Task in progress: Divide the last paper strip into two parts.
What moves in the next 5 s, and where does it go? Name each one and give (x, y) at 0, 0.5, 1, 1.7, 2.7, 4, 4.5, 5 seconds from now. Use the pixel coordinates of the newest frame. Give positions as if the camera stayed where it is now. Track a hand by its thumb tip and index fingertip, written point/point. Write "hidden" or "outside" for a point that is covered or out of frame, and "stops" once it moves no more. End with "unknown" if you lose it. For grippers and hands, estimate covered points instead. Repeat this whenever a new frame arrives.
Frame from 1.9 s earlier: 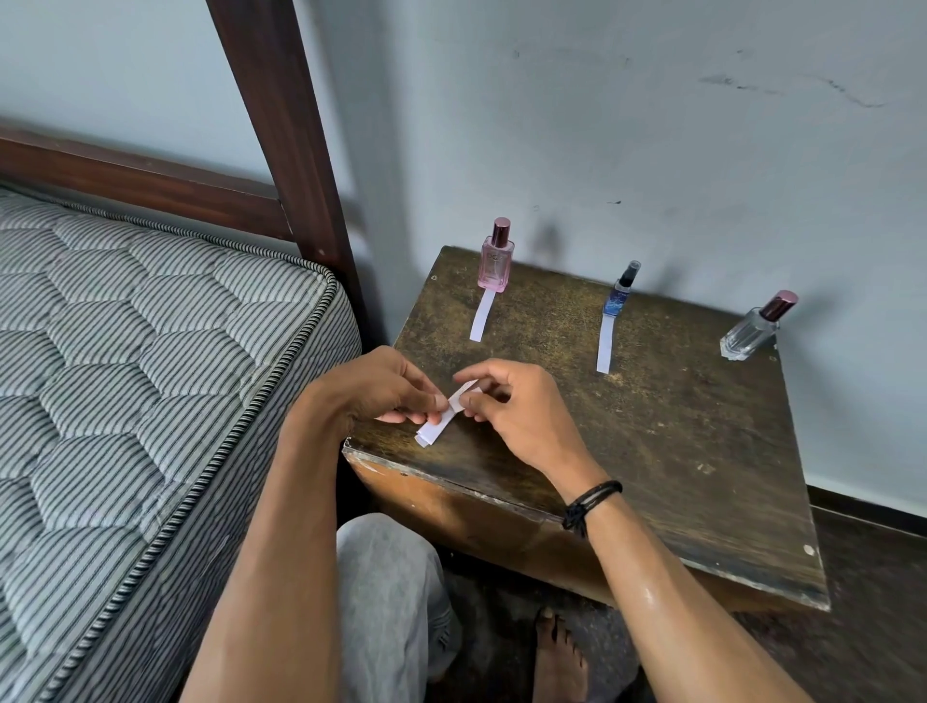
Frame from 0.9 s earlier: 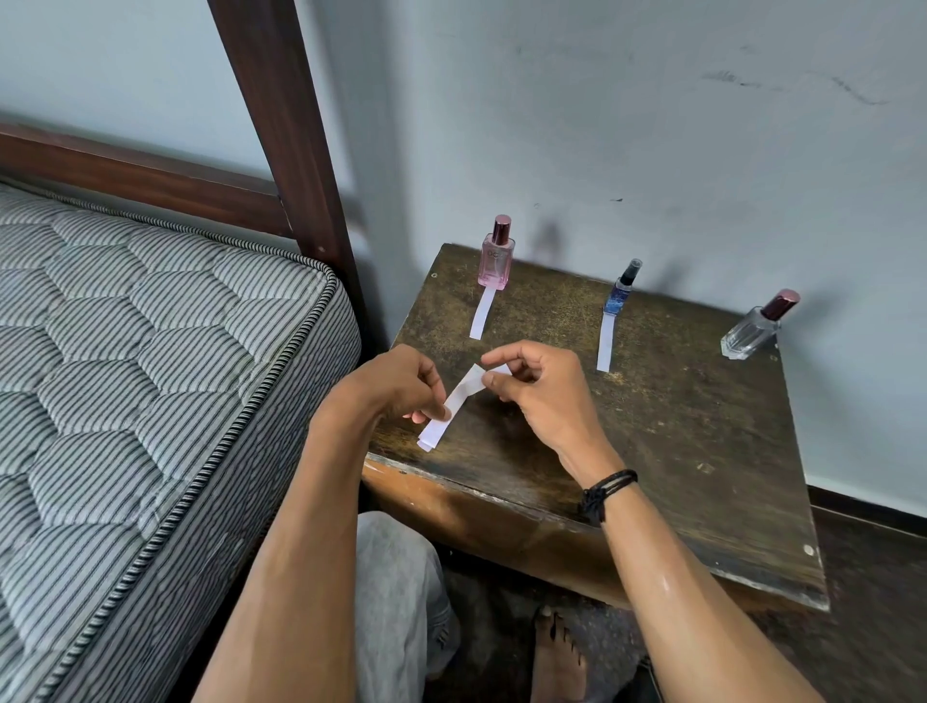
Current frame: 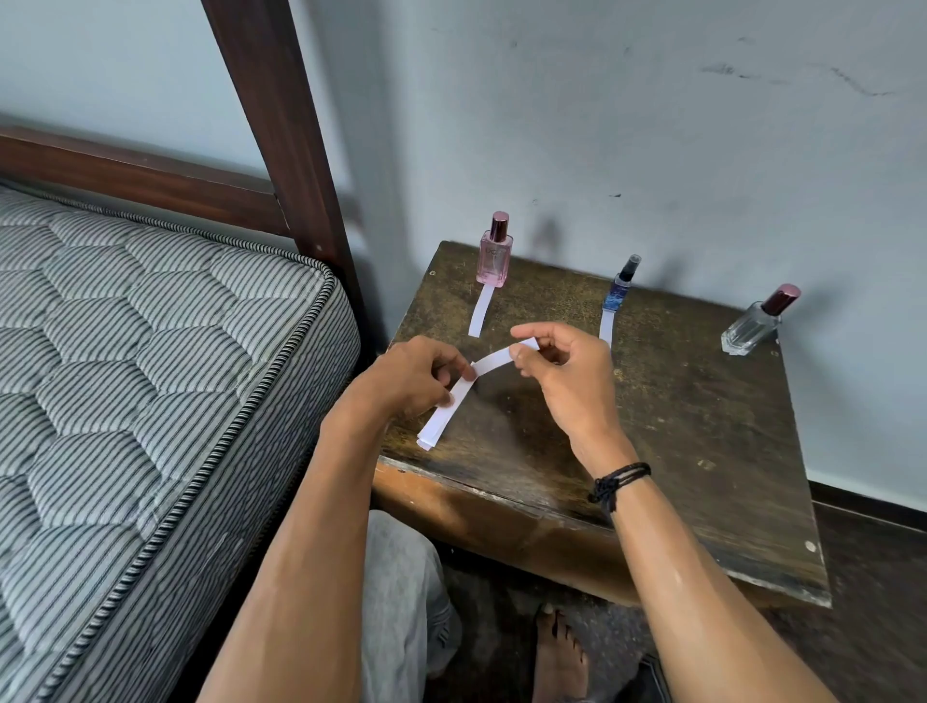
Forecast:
stack of white paper strips: (446, 407) (448, 408) (451, 408) hidden (447, 406) (465, 412) (459, 418) (456, 414)
white paper strip: (501, 357) (513, 351) (515, 350) (518, 350) (512, 359) (516, 340) (518, 352) (545, 347)
left hand: (446, 402)/(471, 381) (456, 404)/(476, 375) (462, 377)/(474, 382) (466, 371)/(475, 371) (462, 380)/(475, 382) (475, 370)/(476, 363) (478, 374)/(475, 372) (463, 375)/(461, 371)
right hand: (515, 349)/(513, 332) (537, 337)/(534, 324) (540, 333)/(537, 322) (544, 333)/(542, 318) (515, 351)/(521, 351) (490, 356)/(491, 359) (493, 348)/(497, 355) (530, 336)/(534, 343)

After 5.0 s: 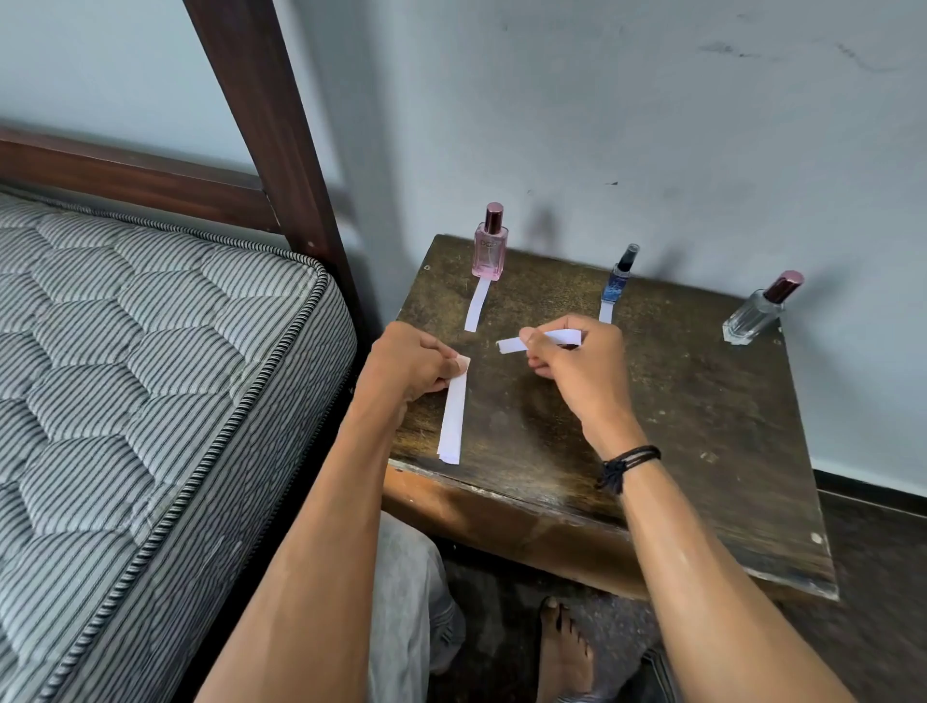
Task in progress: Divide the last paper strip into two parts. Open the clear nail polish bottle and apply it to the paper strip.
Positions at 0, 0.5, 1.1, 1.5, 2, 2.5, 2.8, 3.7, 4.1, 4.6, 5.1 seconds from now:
white paper strip: (542, 341) (583, 330) (647, 420) (638, 443) (634, 441) (633, 438) (636, 439) (645, 445) stops
clear glass bottle: (750, 317) (750, 317) (750, 317) (750, 317) (750, 317) (750, 317) (750, 317) (754, 318) (749, 320) (651, 374) (635, 388)
metallic pink bottle cap: (782, 286) (782, 286) (782, 286) (782, 286) (782, 286) (782, 286) (782, 286) (786, 286) (780, 290) (672, 338) (628, 327)
left hand: (460, 371)/(457, 367) (448, 357)/(445, 344) (543, 364)/(544, 357) (613, 412)/(619, 391) (618, 446)/(622, 386) (625, 454)/(627, 388) (632, 444)/(627, 387) (630, 403)/(627, 385) (622, 396)/(626, 381) (666, 349)/(653, 314) (616, 320)/(611, 311)
right hand: (527, 330)/(531, 337) (567, 330)/(564, 325) (635, 420)/(623, 410) (665, 441)/(635, 435) (618, 442)/(625, 413) (745, 369)/(743, 365) (728, 362)/(731, 356) (731, 316)/(770, 306) (740, 316)/(759, 307) (637, 382)/(661, 358) (627, 403)/(641, 380)

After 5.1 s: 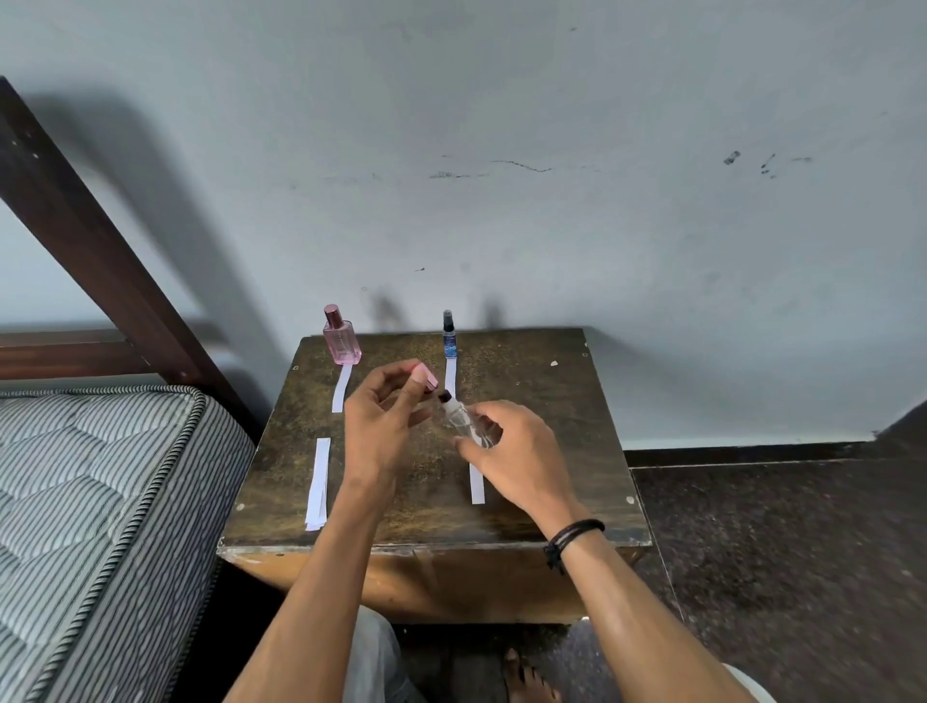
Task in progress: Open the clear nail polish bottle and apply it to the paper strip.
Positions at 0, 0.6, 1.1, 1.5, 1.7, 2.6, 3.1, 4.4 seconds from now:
clear glass bottle: (465, 422) (503, 413) (515, 418) (513, 447) (510, 454) (494, 450) (494, 450) (509, 448)
metallic pink bottle cap: (424, 377) (425, 421) (419, 422) hidden hidden hidden hidden hidden
left hand: (420, 374)/(420, 367) (430, 427)/(426, 413) (430, 426)/(421, 396) (484, 471)/(483, 423) (479, 482)/(476, 424) (477, 490)/(471, 429) (474, 490)/(471, 429) (472, 474)/(471, 419)
right hand: (456, 436)/(467, 414) (489, 410)/(496, 378) (491, 413)/(494, 370) (493, 460)/(481, 421) (487, 462)/(477, 430) (477, 464)/(467, 442) (477, 464)/(464, 439) (486, 453)/(476, 427)

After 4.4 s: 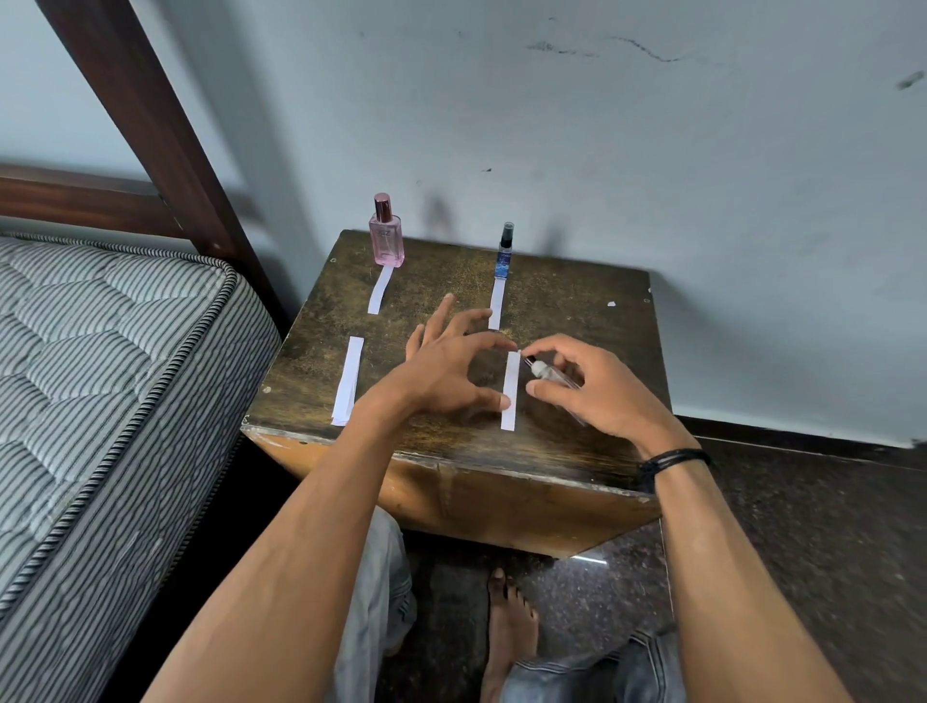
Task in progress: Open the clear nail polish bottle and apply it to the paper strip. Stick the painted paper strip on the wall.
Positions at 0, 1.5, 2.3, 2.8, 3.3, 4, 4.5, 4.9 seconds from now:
clear glass bottle: (555, 381) (548, 357) (552, 358) (506, 341) (451, 346) stops
metallic pink bottle cap: hidden (555, 319) (563, 324) (519, 306) (453, 314) stops
left hand: (510, 401)/(516, 345) (553, 330)/(565, 308) (555, 333)/(572, 309) (488, 315)/(500, 254) (365, 292)/(373, 257) (356, 289)/(342, 257) (489, 418)/(504, 393) (500, 422)/(512, 394)
right hand: (529, 383)/(523, 354) (536, 359)/(547, 320) (537, 363)/(541, 330) (504, 347)/(500, 320) (448, 353)/(446, 328) (523, 343)/(515, 335) (520, 350)/(515, 352) (524, 339)/(518, 339)

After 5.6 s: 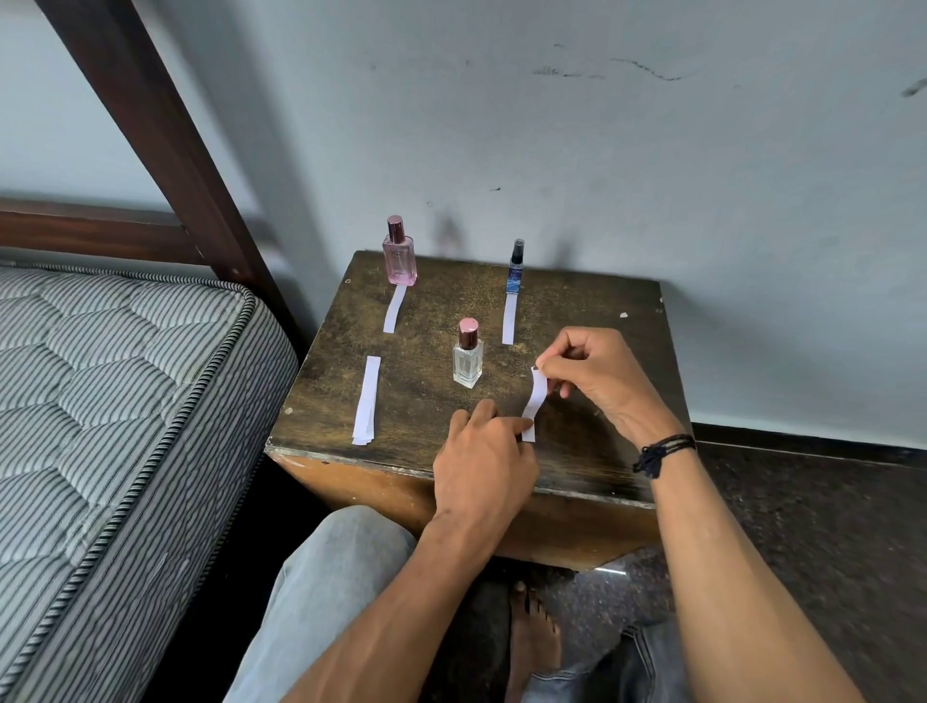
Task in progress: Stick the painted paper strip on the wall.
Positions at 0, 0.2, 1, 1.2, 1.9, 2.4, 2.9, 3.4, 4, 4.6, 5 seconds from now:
white paper strip: (535, 401) (531, 398) (532, 401) (531, 400) (536, 401) (532, 396) (543, 386) (547, 386) (547, 386) (548, 382) (560, 379)
left hand: (517, 436)/(528, 411) (517, 435)/(528, 411) (516, 434)/(528, 412) (518, 433)/(529, 412) (517, 432)/(528, 412) (518, 431)/(529, 413) (508, 416)/(527, 410) (529, 425)/(539, 398) (528, 426)/(537, 387) (535, 425)/(543, 387) (540, 422)/(551, 383)
right hand: (543, 371)/(545, 374) (543, 364)/(543, 365) (534, 365)/(537, 365) (533, 363)/(536, 363) (536, 363)/(538, 366) (539, 355)/(537, 355) (555, 347)/(551, 341) (551, 357)/(546, 347) (552, 356)/(548, 344) (555, 354)/(551, 342) (567, 355)/(565, 345)

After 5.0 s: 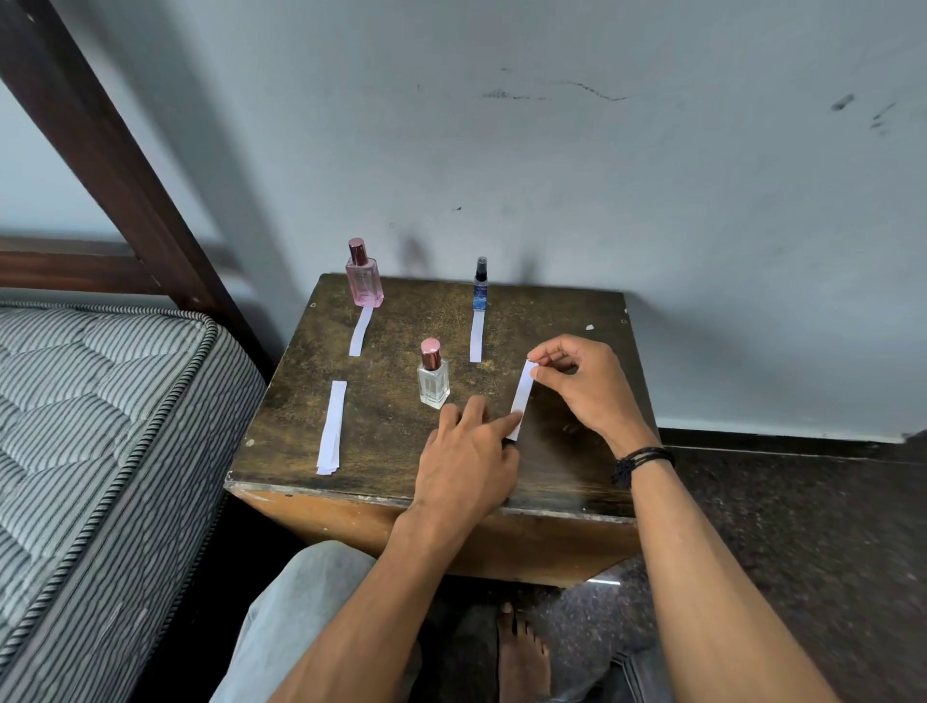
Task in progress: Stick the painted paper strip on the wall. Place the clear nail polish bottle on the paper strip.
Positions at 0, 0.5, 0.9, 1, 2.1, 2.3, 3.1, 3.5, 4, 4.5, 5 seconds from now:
white paper strip: (521, 397) (575, 374) (598, 338) stops
clear glass bottle: (433, 384) (433, 384) (433, 384) (433, 384) (433, 384) (433, 384) (433, 384) (433, 384) (433, 384) (433, 382) (518, 342)
metallic pink bottle cap: (430, 352) (430, 352) (430, 352) (430, 352) (430, 352) (430, 352) (430, 352) (430, 352) (430, 352) (431, 354) (521, 317)
left hand: (508, 440)/(518, 400) (521, 419)/(530, 389) (595, 394)/(582, 352) (608, 391)/(592, 351) (628, 399)/(602, 358) (630, 400)/(604, 357) (625, 393)/(598, 356) (613, 381)/(593, 359) (450, 371)/(466, 368) (413, 397)/(418, 373) (500, 351)/(508, 331)
right hand: (533, 371)/(529, 361) (595, 347)/(592, 337) (613, 318)/(610, 313) (609, 318)/(604, 311) (590, 323)/(586, 320) (592, 322)/(583, 320) (602, 320)/(586, 317) (611, 318)/(595, 312) (496, 371)/(484, 345) (429, 400)/(438, 379) (515, 358)/(516, 336)

